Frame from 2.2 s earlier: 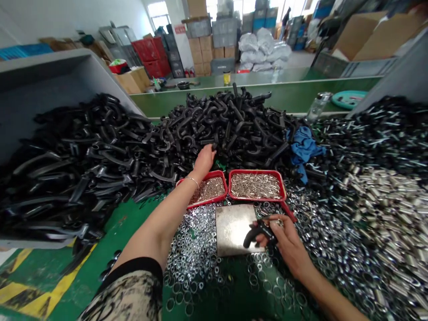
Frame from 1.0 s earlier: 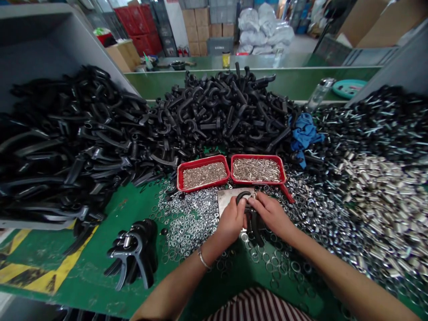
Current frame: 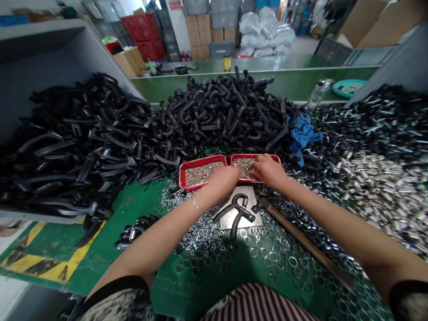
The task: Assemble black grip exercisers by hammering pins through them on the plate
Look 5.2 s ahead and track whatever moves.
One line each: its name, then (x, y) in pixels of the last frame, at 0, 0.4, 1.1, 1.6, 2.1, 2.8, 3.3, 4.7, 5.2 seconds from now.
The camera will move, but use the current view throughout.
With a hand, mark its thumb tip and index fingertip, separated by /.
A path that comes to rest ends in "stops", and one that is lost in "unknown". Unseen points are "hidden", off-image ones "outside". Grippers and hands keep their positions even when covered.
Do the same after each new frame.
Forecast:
black grip handle with spring: (237, 221) (237, 221) (237, 221) (235, 221) (240, 217) (244, 216) (243, 216) (230, 209) (230, 209)
black hooked grip handle: (232, 205) (232, 205) (232, 205) (237, 200) (242, 199) (239, 201) (237, 202) (244, 211) (244, 210)
wooden-handled hammer: (301, 238) (301, 238) (301, 238) (301, 238) (301, 238) (290, 224) (286, 224) (330, 213) (330, 213)
red-handled punch tool: (285, 191) (285, 191) (285, 191) (285, 191) (285, 191) (285, 191) (285, 191) (250, 187) (248, 179)
left hand: (239, 177)/(238, 179) (243, 166)/(242, 166) (225, 191)/(227, 190) (237, 203)/(235, 205) (242, 210)/(239, 210) (242, 218)/(243, 205) (242, 216)/(234, 194) (237, 213)/(231, 199) (237, 212)/(231, 200)
right hand: (251, 171)/(252, 170) (249, 165)/(249, 166) (249, 193)/(249, 195) (248, 195)/(249, 197) (254, 198)/(255, 197) (272, 208)/(269, 204) (269, 210)/(266, 208) (244, 189)/(244, 191) (243, 178)/(240, 183)

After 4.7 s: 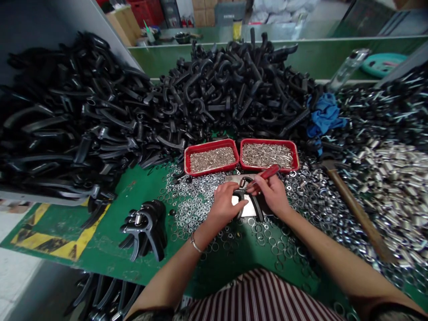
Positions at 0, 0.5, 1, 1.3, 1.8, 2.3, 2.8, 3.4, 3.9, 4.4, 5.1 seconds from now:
black grip handle with spring: (239, 198) (239, 198) (239, 199) (239, 200) (241, 200) (241, 205) stops
red-handled punch tool: (263, 176) (263, 167) (259, 184) (254, 173) (291, 174) hidden hidden hidden hidden hidden (272, 185)
left hand: (246, 201)/(240, 188) (247, 201)/(240, 188) (246, 202)/(240, 188) (246, 200)/(240, 188) (246, 199)/(241, 185) (197, 159)/(198, 160) (197, 158)/(198, 159) (248, 193)/(245, 195) (247, 200)/(249, 195) (207, 160)/(207, 160) (201, 155)/(201, 155)
right hand: (257, 178)/(256, 179) (258, 165)/(253, 170) (251, 185)/(252, 185) (252, 170)/(245, 177) (289, 180)/(295, 184) (250, 192)/(242, 185) (267, 189)/(261, 195) (221, 158)/(218, 158) (220, 154)/(219, 156) (249, 172)/(251, 175) (251, 196)/(251, 196)

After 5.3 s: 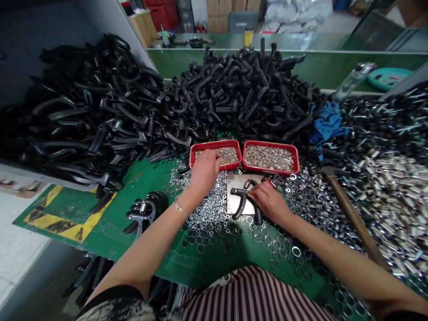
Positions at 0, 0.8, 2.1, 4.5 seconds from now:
black grip handle with spring: (241, 201) (241, 201) (244, 201) (125, 228)
black hooked grip handle: (256, 206) (258, 201) (259, 200) (133, 234)
wooden-handled hammer: (353, 214) (373, 202) (303, 211) hidden
left hand: (221, 160)/(221, 160) (228, 181)/(229, 181) (250, 178)/(250, 181) (130, 236)/(122, 235)
right hand: (249, 195)/(249, 196) (347, 200)/(351, 195) (294, 208)/(290, 196) unknown

